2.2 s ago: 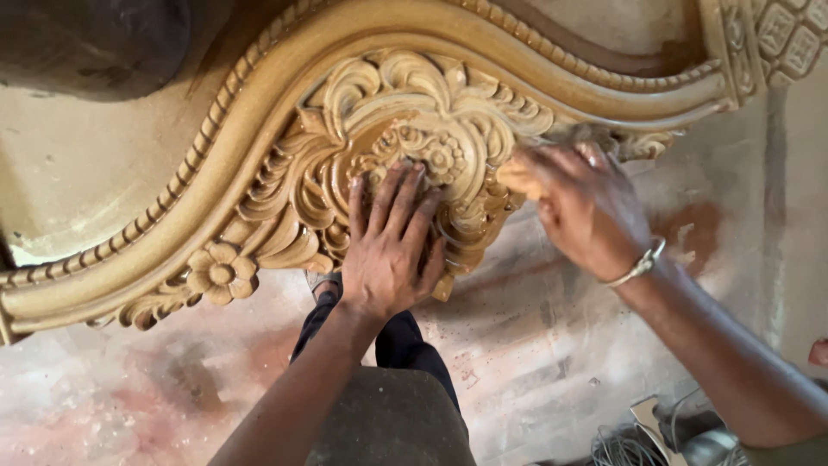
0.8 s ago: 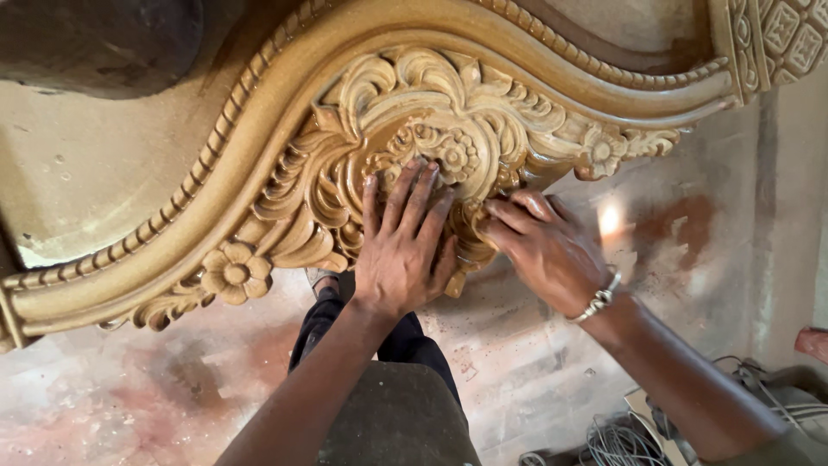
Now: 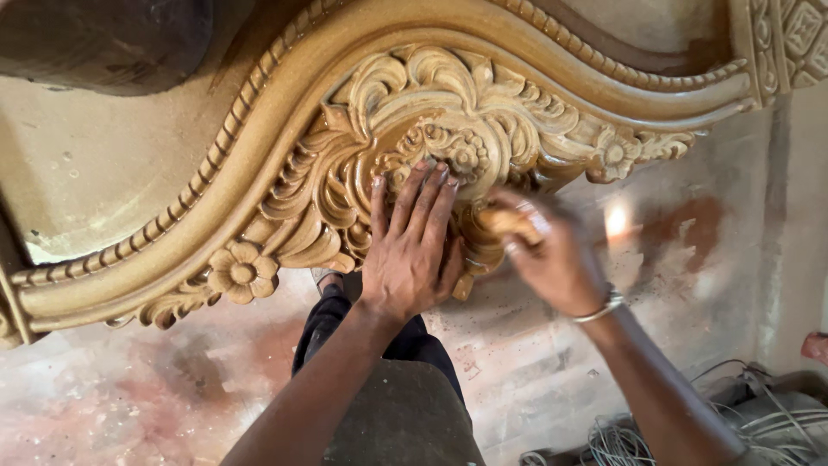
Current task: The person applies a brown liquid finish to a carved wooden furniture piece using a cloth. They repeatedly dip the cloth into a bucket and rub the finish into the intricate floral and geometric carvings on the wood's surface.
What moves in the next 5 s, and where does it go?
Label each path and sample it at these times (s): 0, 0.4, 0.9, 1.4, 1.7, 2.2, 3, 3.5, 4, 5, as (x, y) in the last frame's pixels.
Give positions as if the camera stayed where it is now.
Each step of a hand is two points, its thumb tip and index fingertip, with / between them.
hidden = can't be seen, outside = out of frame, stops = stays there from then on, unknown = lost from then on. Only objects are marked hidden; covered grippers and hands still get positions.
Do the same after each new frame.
orange stained cloth: (510, 224) (507, 196) (505, 200) (512, 186) (501, 106) (531, 171) (526, 150) (537, 139) (517, 144) (521, 136)
right hand: (498, 230)/(491, 195) (499, 202)/(509, 183) (494, 206)/(511, 193) (499, 193)/(510, 179) (486, 113)/(497, 93) (535, 187)/(524, 162) (534, 163)/(522, 149) (546, 149)/(534, 129) (515, 149)/(517, 126) (507, 136)/(516, 116)

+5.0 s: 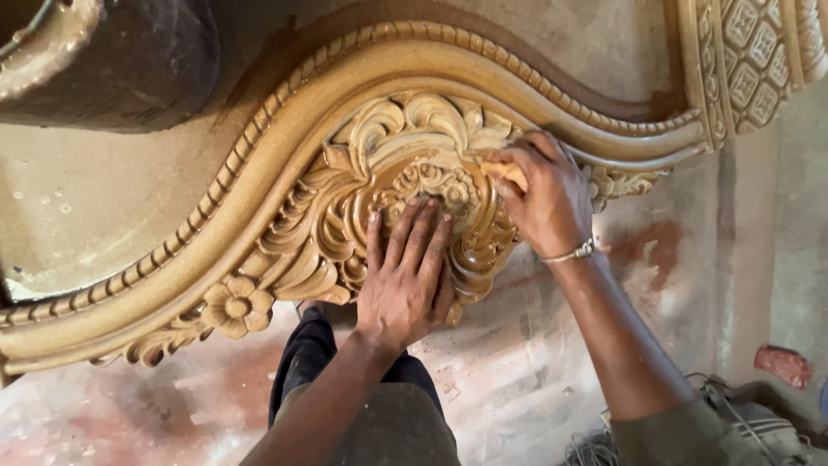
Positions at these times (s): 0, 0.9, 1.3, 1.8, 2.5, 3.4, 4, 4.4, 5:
orange stained cloth: (505, 173) (476, 161) (519, 172) (534, 183) (495, 174) (556, 194) (487, 225) (537, 231) outside
left hand: (447, 270)/(444, 214) (442, 273)/(449, 223) (408, 238)/(417, 191) (394, 236)/(400, 181) (394, 236)/(401, 184) (392, 237)/(400, 184) (388, 248)/(404, 217) (351, 262)/(353, 222) (347, 231)/(327, 183)
right hand: (492, 174)/(499, 155) (475, 163)/(482, 141) (516, 191)/(514, 151) (540, 209)/(541, 163) (510, 193)/(496, 153) (564, 223)/(559, 180) (499, 239)/(482, 217) (547, 235)/(549, 212) (64, 2)/outside

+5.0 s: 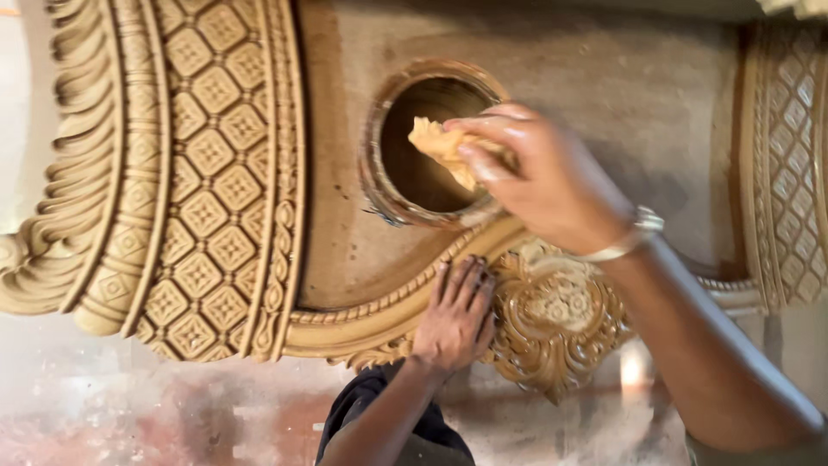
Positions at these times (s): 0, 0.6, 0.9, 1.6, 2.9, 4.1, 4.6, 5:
orange stained cloth: (446, 149) (452, 199) (546, 188) (591, 311) (564, 308) (531, 327) (553, 316) (566, 307)
right hand: (467, 163)/(455, 144) (474, 199)/(458, 189) (560, 176)/(528, 156) (594, 319)/(588, 293) (567, 326)/(552, 303) (533, 341)/(524, 321) (562, 337)/(550, 319) (563, 316)/(556, 299)

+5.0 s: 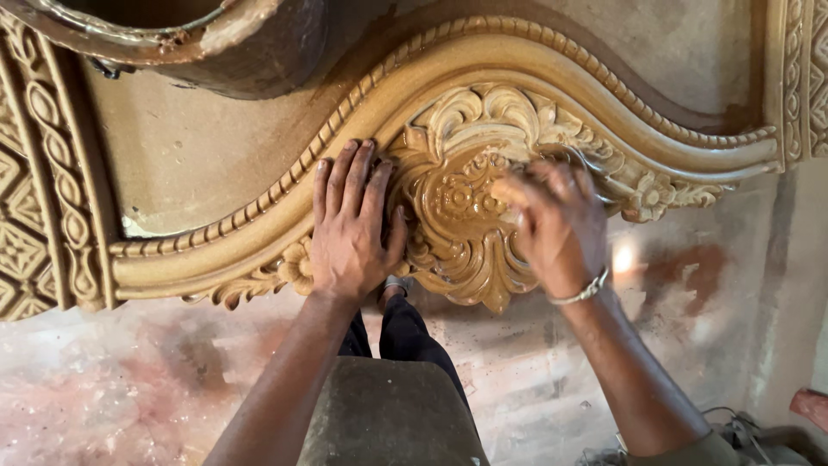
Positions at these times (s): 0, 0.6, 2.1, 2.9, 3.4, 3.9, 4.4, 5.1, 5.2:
orange stained cloth: (510, 190) (522, 215) (550, 182) (524, 163) (473, 163) (498, 161) (461, 174) (509, 163) (496, 166)
left hand: (395, 208)/(381, 158) (404, 231)/(407, 189) (432, 223)/(422, 173) (432, 224)/(423, 175) (430, 228)/(421, 177) stops
right hand: (507, 202)/(496, 183) (524, 236)/(514, 220) (559, 200)/(550, 179) (525, 180)/(525, 156) (482, 175)/(476, 154) (490, 175)/(484, 160) (476, 193)/(469, 155) (491, 160)/(501, 147) (487, 166)/(499, 150)

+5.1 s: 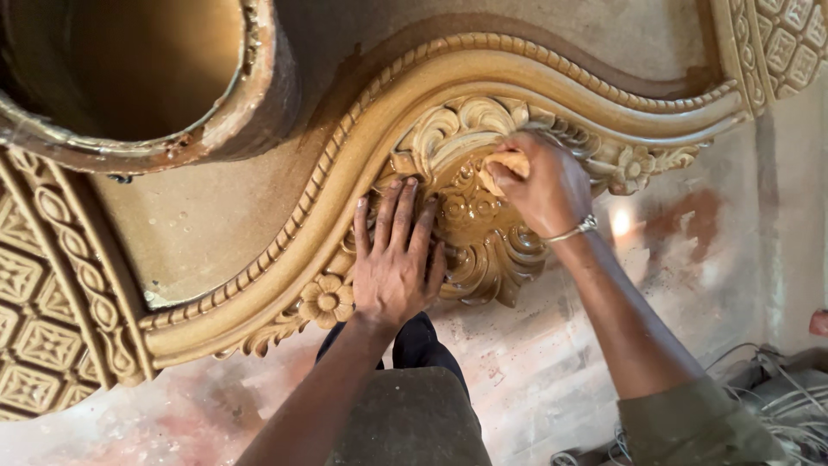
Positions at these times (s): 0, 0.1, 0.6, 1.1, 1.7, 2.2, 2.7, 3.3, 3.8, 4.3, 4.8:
orange stained cloth: (505, 170) (493, 175) (529, 177) (539, 212) (512, 195) (534, 200) (508, 215) (475, 176) (592, 205) outside outside
left hand: (437, 247)/(425, 200) (437, 245)/(426, 198) (441, 254)/(437, 201) (486, 222)/(466, 172) (452, 272)/(452, 265) (449, 377)/(453, 357) (451, 368)/(448, 354) (446, 373)/(439, 357) (409, 389)/(403, 363) (393, 395)/(381, 347) (164, 208)/(170, 178)
right hand: (487, 170)/(495, 156) (484, 176)/(494, 160) (514, 177)/(521, 163) (534, 205)/(541, 191) (514, 216)/(507, 182) (533, 211)/(522, 187) (512, 226)/(502, 205) (488, 195)/(478, 173) (590, 222)/(585, 168) outside outside

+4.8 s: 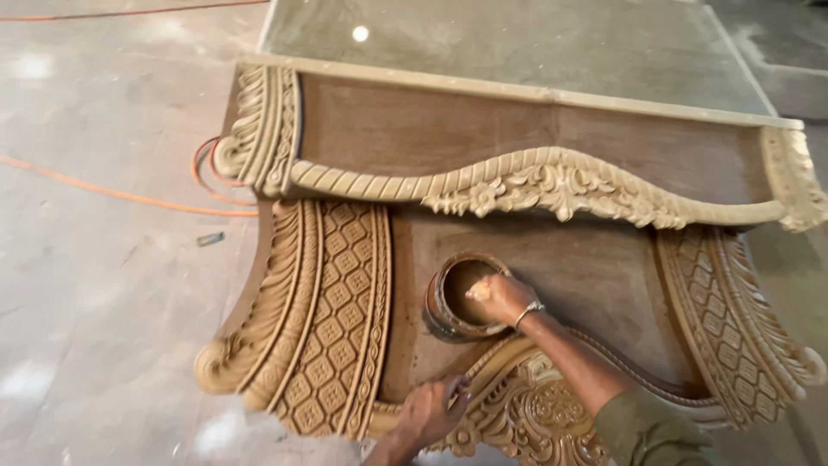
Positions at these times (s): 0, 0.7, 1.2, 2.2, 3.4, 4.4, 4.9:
orange stained cloth: (480, 290) (466, 297) (463, 314) (523, 351) outside outside outside
left hand: (463, 395)/(462, 381) (456, 352)/(459, 340) (452, 337)/(442, 307) (520, 383)/(522, 353) (548, 465)/(548, 461) (562, 454)/(561, 445) (554, 435)/(549, 447)
right hand: (469, 297)/(483, 296) (471, 298)/(463, 300) (466, 314)/(470, 318) (534, 351)/(529, 331) outside outside outside

